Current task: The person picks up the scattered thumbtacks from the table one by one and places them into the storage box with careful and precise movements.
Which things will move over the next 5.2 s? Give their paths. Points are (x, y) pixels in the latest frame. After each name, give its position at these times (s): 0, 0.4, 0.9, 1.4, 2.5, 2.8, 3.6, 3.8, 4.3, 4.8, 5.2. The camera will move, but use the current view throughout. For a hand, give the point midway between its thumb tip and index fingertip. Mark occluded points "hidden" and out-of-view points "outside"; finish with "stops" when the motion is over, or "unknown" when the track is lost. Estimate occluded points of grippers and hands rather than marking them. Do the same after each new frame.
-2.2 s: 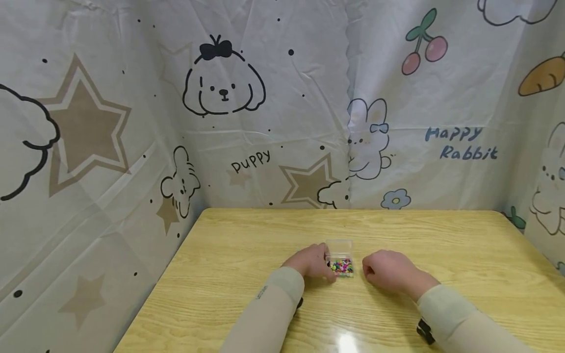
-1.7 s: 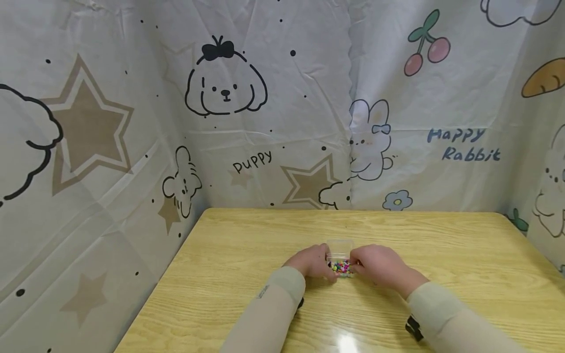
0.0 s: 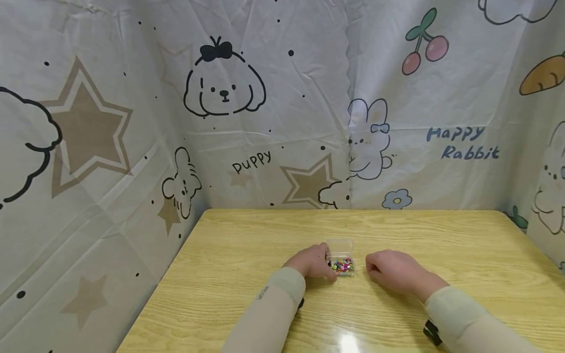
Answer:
small thumbtack: (368, 271) (357, 262) (347, 263) hidden hidden hidden hidden hidden hidden hidden hidden
small thumbtack: hidden hidden hidden hidden (398, 277) (386, 272) (350, 266) (350, 263) hidden hidden hidden
right hand: (363, 268) (349, 261) (343, 263) (344, 258) (392, 275) (377, 270) (343, 262) (343, 260) (372, 253) (372, 260) (368, 258)

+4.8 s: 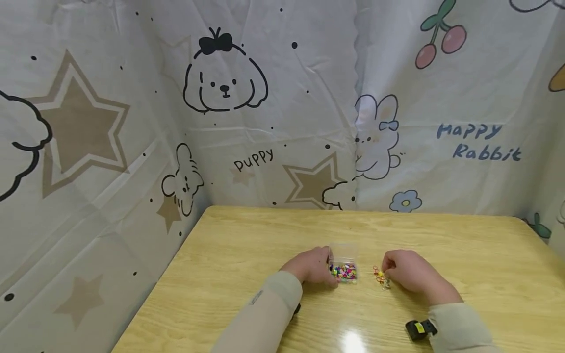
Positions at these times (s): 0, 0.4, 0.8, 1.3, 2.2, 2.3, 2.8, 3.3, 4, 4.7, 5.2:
yellow thumbtack: (381, 273) (380, 270) (357, 273) (353, 272) hidden hidden hidden hidden hidden hidden hidden
yellow thumbtack: (379, 277) (379, 277) hidden hidden (379, 274) (379, 274) (376, 270) (358, 272) hidden hidden hidden
gold thumbtack: hidden hidden hidden hidden hidden hidden hidden hidden hidden (385, 277) (375, 271)
right hand: (376, 268) (371, 266) (349, 268) (347, 271) (371, 269) (372, 269) (369, 266) (350, 270) (362, 262) (374, 268) (367, 265)

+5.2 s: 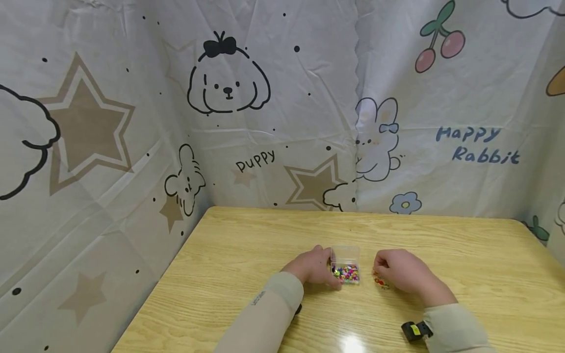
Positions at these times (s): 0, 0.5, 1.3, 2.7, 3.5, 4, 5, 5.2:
gold thumbtack: (375, 272) (355, 273) hidden hidden hidden hidden hidden hidden
gold thumbtack: (377, 280) (377, 280) (377, 280) (359, 273) hidden hidden hidden hidden
right hand: (367, 265) (349, 270) (362, 260) (352, 269) (352, 265) (366, 262) (366, 270) (367, 269)

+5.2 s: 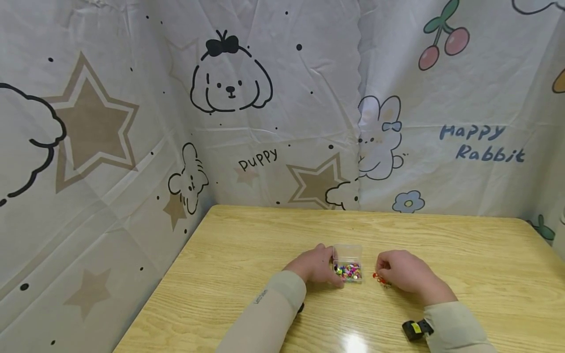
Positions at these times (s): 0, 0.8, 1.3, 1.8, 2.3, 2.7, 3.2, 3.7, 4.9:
pinkish red thumbtack: (379, 272) (370, 269) (359, 270) hidden hidden hidden hidden hidden hidden
red thumbtack: (374, 276) (374, 276) (374, 276) (374, 276) (373, 275) (374, 272) (361, 269) (357, 272) hidden
right hand: (369, 268) (363, 266) (352, 267) (362, 263) (366, 271) (365, 269) (354, 268) (350, 271) (374, 268)

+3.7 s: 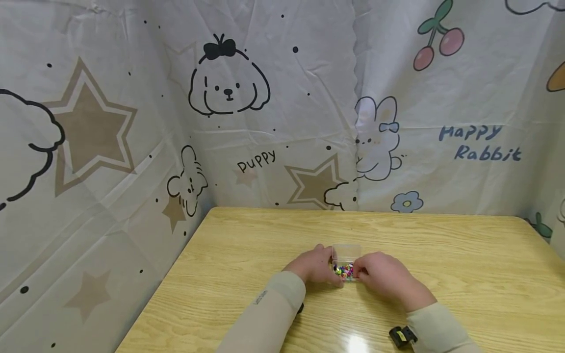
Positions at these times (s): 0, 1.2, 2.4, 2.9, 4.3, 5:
red thumbtack: hidden (380, 276) (355, 268) hidden hidden hidden
orange thumbtack: hidden (382, 280) hidden hidden (368, 268) (356, 270)
right hand: (349, 272) (372, 268) (350, 268) (356, 261) (361, 267) (350, 270)

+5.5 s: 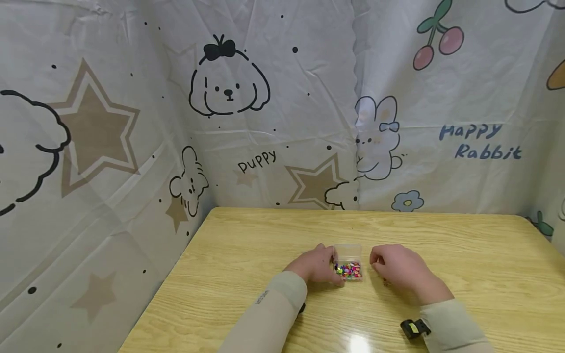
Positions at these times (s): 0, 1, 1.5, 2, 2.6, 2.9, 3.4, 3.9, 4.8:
orange-red thumbtack: hidden (385, 278) (384, 278) (362, 269) (359, 270) hidden hidden hidden hidden
dark metallic thumbtack: (385, 284) (385, 284) (385, 284) (385, 284) (385, 284) (385, 284) (385, 280) (372, 272) hidden
right hand: (363, 262) (375, 268) (371, 266) (354, 267) (353, 268) (364, 266) (375, 271) (364, 266) (364, 270)

